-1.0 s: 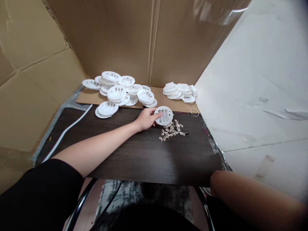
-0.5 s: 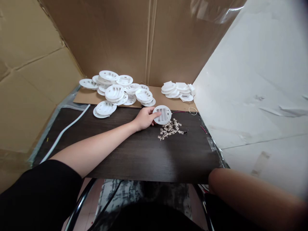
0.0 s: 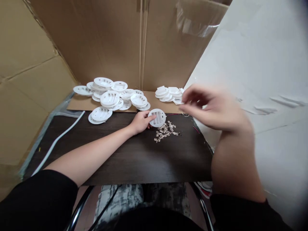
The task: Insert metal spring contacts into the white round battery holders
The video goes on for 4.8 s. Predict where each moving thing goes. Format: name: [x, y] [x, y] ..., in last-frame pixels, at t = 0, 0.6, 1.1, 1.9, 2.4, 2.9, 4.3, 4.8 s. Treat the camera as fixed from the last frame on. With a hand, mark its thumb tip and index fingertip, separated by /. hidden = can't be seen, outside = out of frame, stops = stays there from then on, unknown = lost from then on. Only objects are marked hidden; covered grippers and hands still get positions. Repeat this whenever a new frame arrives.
small metal spring contact: hidden hidden hidden hidden [174, 126] [173, 118] [157, 118] [156, 119]

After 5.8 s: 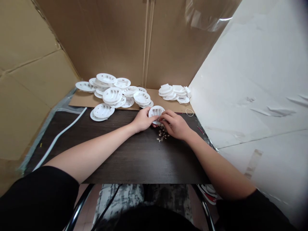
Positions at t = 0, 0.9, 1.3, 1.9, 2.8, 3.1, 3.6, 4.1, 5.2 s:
left hand: [162, 116]/[158, 113] [163, 118]/[160, 114] [163, 118]/[159, 113] [162, 118]/[159, 112] [163, 123]/[162, 115] [163, 123]/[162, 115] [161, 123]/[161, 115] [162, 122]/[161, 117] [160, 114]/[157, 112]
right hand: [163, 121]/[159, 122] [163, 122]/[161, 122] [163, 121]/[160, 122] [162, 120]/[165, 113] [161, 121]/[165, 120] [161, 121]/[165, 120] [162, 121]/[165, 121] [161, 121]/[164, 122] [159, 119]/[158, 119]

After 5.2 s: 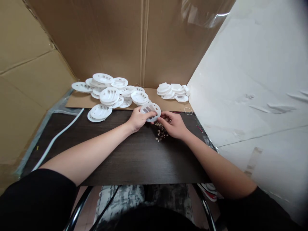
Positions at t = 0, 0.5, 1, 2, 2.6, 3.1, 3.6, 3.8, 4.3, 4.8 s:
right hand: [157, 119]/[157, 118] [156, 119]/[155, 118] [157, 120]/[156, 117] [156, 121]/[156, 120] [156, 119]/[157, 121] [156, 118]/[160, 123] [167, 116]/[166, 116] [169, 116]/[169, 117] [173, 112]/[174, 113] [167, 113]/[164, 111]

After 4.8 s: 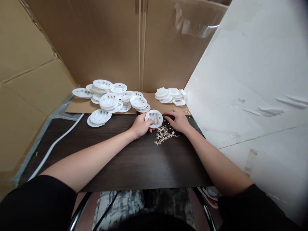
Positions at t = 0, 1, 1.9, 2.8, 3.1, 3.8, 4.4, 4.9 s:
right hand: [165, 117]/[163, 115] [166, 118]/[165, 119] [164, 120]/[162, 121] [165, 122]/[163, 122] [164, 121]/[165, 122] [168, 121]/[163, 121] [165, 119]/[165, 121] [165, 115]/[166, 117]

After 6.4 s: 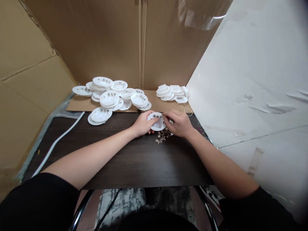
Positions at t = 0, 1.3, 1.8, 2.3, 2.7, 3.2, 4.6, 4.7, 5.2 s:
right hand: [165, 118]/[161, 117] [163, 118]/[160, 117] [162, 119]/[157, 116] [160, 120]/[155, 117] [161, 122]/[155, 117] [162, 123]/[155, 118] [162, 120]/[161, 120] stops

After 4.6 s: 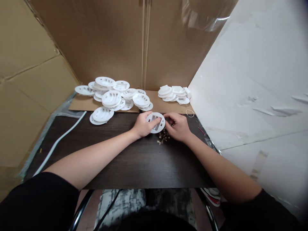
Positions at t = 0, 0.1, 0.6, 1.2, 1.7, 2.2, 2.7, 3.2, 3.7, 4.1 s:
left hand: [162, 119]/[158, 119] [162, 119]/[159, 120] [164, 119]/[162, 121] [163, 119]/[162, 122] [162, 123]/[155, 124] [162, 121]/[155, 123] [161, 121]/[153, 124] [162, 122]/[154, 124] [158, 123]/[157, 123] [157, 122]/[158, 121]
right hand: [164, 120]/[163, 120] [164, 120]/[163, 121] [164, 121]/[164, 122] [165, 120]/[164, 120] [167, 117]/[163, 120] [165, 117]/[162, 119] [163, 117]/[160, 121] [162, 116]/[162, 122] stops

